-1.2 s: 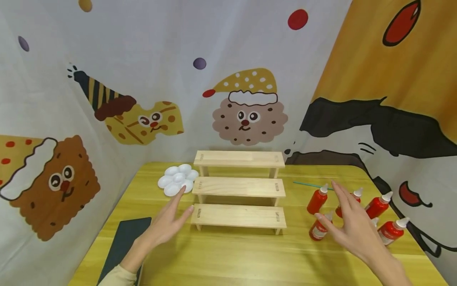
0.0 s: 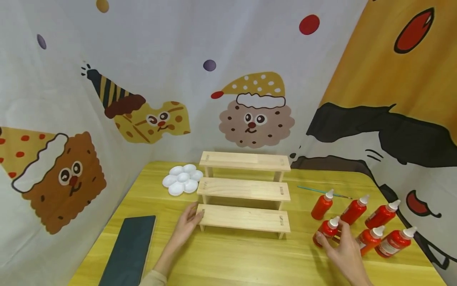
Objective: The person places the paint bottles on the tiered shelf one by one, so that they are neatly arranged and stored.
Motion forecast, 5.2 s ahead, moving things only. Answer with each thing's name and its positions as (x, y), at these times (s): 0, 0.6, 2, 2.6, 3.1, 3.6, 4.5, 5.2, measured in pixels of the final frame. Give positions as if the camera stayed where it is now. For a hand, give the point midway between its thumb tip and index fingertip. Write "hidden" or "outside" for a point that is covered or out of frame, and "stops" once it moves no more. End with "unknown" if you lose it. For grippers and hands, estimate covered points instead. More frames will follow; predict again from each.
red paint bottle with white nozzle: (326, 231) (327, 231) (295, 190) (269, 169) (244, 158) (228, 149) (217, 145) (218, 146)
right hand: (329, 230) (327, 236) (294, 193) (265, 172) (241, 160) (227, 152) (220, 147) (248, 152)

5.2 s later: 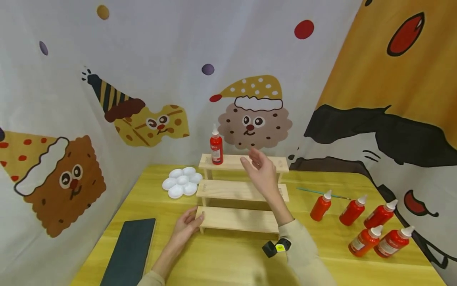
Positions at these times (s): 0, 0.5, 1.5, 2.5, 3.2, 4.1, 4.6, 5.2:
red paint bottle with white nozzle: (365, 241) (365, 241) (365, 241) (365, 241) (364, 241) (359, 233) (356, 229) (331, 213)
right hand: (247, 153) (267, 164) (336, 201) (387, 237) (368, 242) unknown

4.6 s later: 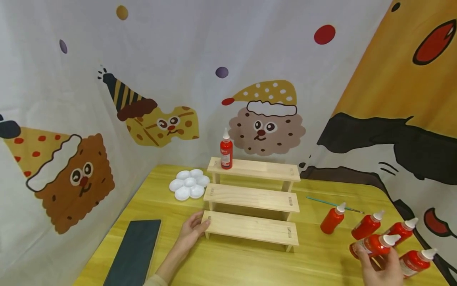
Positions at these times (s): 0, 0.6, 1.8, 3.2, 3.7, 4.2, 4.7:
red paint bottle with white nozzle: (373, 246) (347, 228) (290, 178) (256, 153) stops
right hand: (373, 243) (344, 226) (286, 178) (254, 153) (255, 153) (280, 161) (311, 178)

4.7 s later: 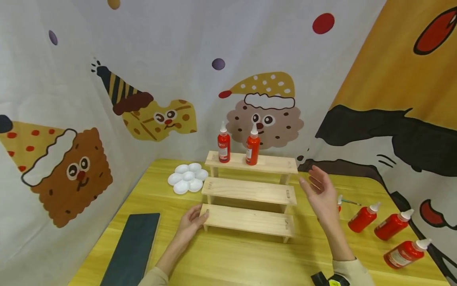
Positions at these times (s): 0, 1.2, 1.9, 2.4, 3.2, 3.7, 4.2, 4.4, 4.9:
red paint bottle with white nozzle: (405, 253) (405, 253) (405, 253) (410, 253) (417, 250) (411, 230) (377, 203) (362, 193) (336, 176)
right hand: (309, 172) (413, 234) (447, 259) (421, 261) (422, 256) (410, 228) (372, 200) (361, 193) (336, 179)

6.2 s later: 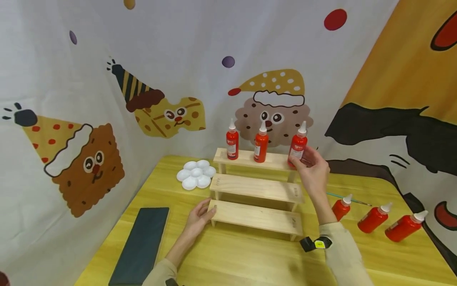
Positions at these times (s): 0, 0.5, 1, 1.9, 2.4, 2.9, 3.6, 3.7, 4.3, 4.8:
red paint bottle with white nozzle: (341, 209) (341, 209) (341, 209) (341, 209) (341, 209) (338, 210) (340, 209) (340, 206) (332, 190) (311, 180)
right hand: (299, 150) (293, 148) (301, 151) (347, 168) (355, 187) (345, 202) (339, 214) (339, 210) (329, 192) (305, 182)

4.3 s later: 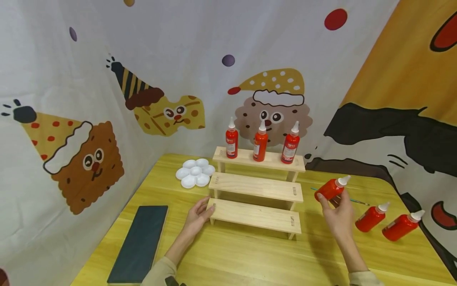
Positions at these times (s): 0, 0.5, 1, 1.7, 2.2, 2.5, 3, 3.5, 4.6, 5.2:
red paint bottle with white nozzle: (331, 189) (310, 179) (278, 170) (239, 167) (228, 169) stops
right hand: (327, 191) (304, 181) (273, 172) (236, 170) (227, 172) (229, 172) (247, 172) (279, 174) (387, 203) (381, 215)

